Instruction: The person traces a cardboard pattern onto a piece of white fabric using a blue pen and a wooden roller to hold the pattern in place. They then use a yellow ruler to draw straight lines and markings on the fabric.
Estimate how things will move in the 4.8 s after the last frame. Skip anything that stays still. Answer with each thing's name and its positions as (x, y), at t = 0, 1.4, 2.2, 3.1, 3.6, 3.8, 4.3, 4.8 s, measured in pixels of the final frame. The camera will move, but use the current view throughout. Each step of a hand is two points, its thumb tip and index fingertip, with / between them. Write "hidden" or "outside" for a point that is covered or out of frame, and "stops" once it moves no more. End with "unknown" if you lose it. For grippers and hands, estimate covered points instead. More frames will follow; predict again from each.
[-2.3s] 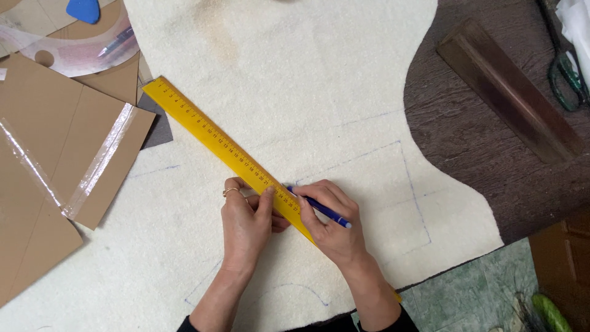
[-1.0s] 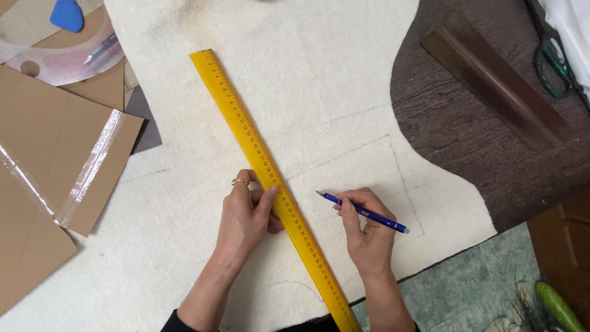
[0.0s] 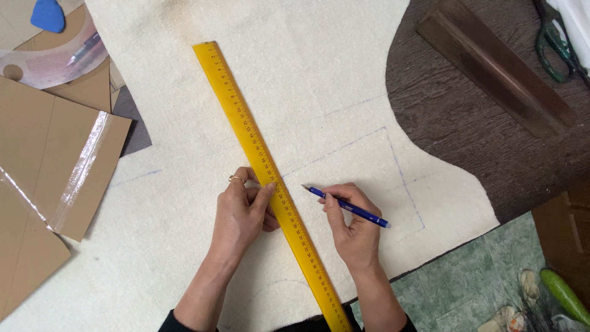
yellow ruler: (275, 192) (273, 191) (106, 276) (118, 278) (120, 282) (121, 285) (125, 286) (126, 286)
blue pen: (347, 206) (337, 198) (363, 199) (346, 192) (339, 197) (330, 198) (319, 202) (316, 201)
left hand: (274, 184)/(266, 181) (273, 184)/(265, 181) (153, 250)/(145, 241) (165, 247)/(151, 245) (167, 248)/(156, 249) (168, 249)/(156, 251) (170, 251)/(160, 255) (171, 251)/(159, 256)
right hand: (326, 194)/(321, 192) (318, 191)/(312, 194) (344, 187)/(343, 176) (326, 183)/(323, 176) (316, 188)/(311, 184) (308, 191)/(304, 185) (296, 196)/(291, 192) (293, 195)/(291, 192)

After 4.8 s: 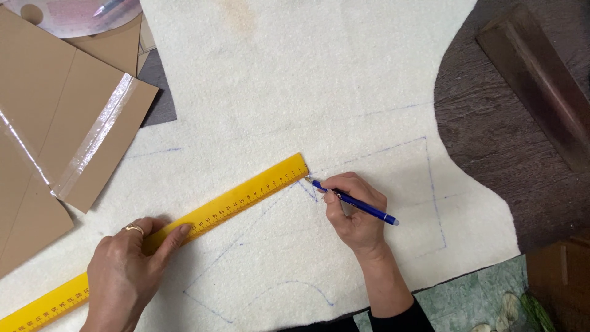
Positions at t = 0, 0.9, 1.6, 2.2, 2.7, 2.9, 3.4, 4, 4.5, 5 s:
yellow ruler: (133, 261) (129, 258) (285, 195) (308, 211) stops
blue pen: (352, 201) (363, 198) (341, 275) (350, 282) (351, 281) (352, 282) (352, 282) (353, 282) (353, 280) (366, 230)
left hand: (184, 230)/(169, 233) (174, 228)/(164, 230) (277, 187)/(256, 168) (303, 204)/(290, 156) stops
right hand: (328, 190)/(324, 187) (339, 189)/(333, 184) (312, 268)/(323, 250) (328, 270)/(337, 257) (329, 268)/(339, 257) (330, 269)/(339, 258) (330, 269)/(339, 259) (330, 268)/(340, 259) (330, 266)/(340, 258) (350, 220)/(338, 196)

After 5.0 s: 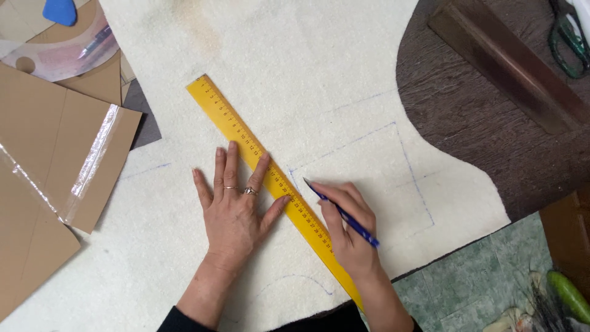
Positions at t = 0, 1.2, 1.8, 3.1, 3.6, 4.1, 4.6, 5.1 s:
yellow ruler: (289, 202) (292, 202) (292, 202) (294, 203) (285, 198) (254, 279) (233, 297) (197, 295)
blue pen: (342, 212) (330, 199) (332, 204) (352, 220) (347, 263) (346, 287) (367, 203) (348, 175)
left hand: (288, 197)/(267, 155) (290, 199)/(266, 152) (293, 199)/(265, 151) (295, 201)/(265, 151) (280, 201)/(257, 157) (275, 289)/(285, 261) (293, 266)/(292, 235) (265, 258)/(258, 233)
right hand: (326, 205)/(314, 186) (309, 187)/(300, 185) (313, 195)/(306, 192) (329, 207)/(323, 212) (330, 275)/(332, 245) (344, 295)/(328, 280) (345, 220)/(334, 207) (324, 187)/(318, 189)

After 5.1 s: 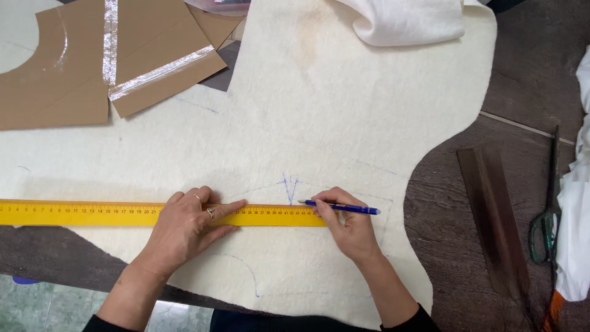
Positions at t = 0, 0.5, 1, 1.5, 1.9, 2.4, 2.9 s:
yellow ruler: (166, 215) (174, 215) (174, 221) (172, 222) (171, 222) (172, 223) (237, 180)
blue pen: (340, 207) (326, 202) (341, 203) (329, 210) (321, 210) (334, 211) (369, 248)
left hand: (234, 226)/(243, 204) (232, 225)/(242, 204) (231, 233)/(240, 205) (230, 233)/(239, 206) (231, 231)/(239, 206) (229, 232)/(239, 210) (303, 315)/(315, 295)
right hand: (318, 202)/(312, 201) (303, 201)/(301, 206) (321, 201)/(315, 205) (308, 209)/(305, 212) (303, 210)/(299, 213) (312, 210)/(307, 210) (341, 251)/(349, 231)

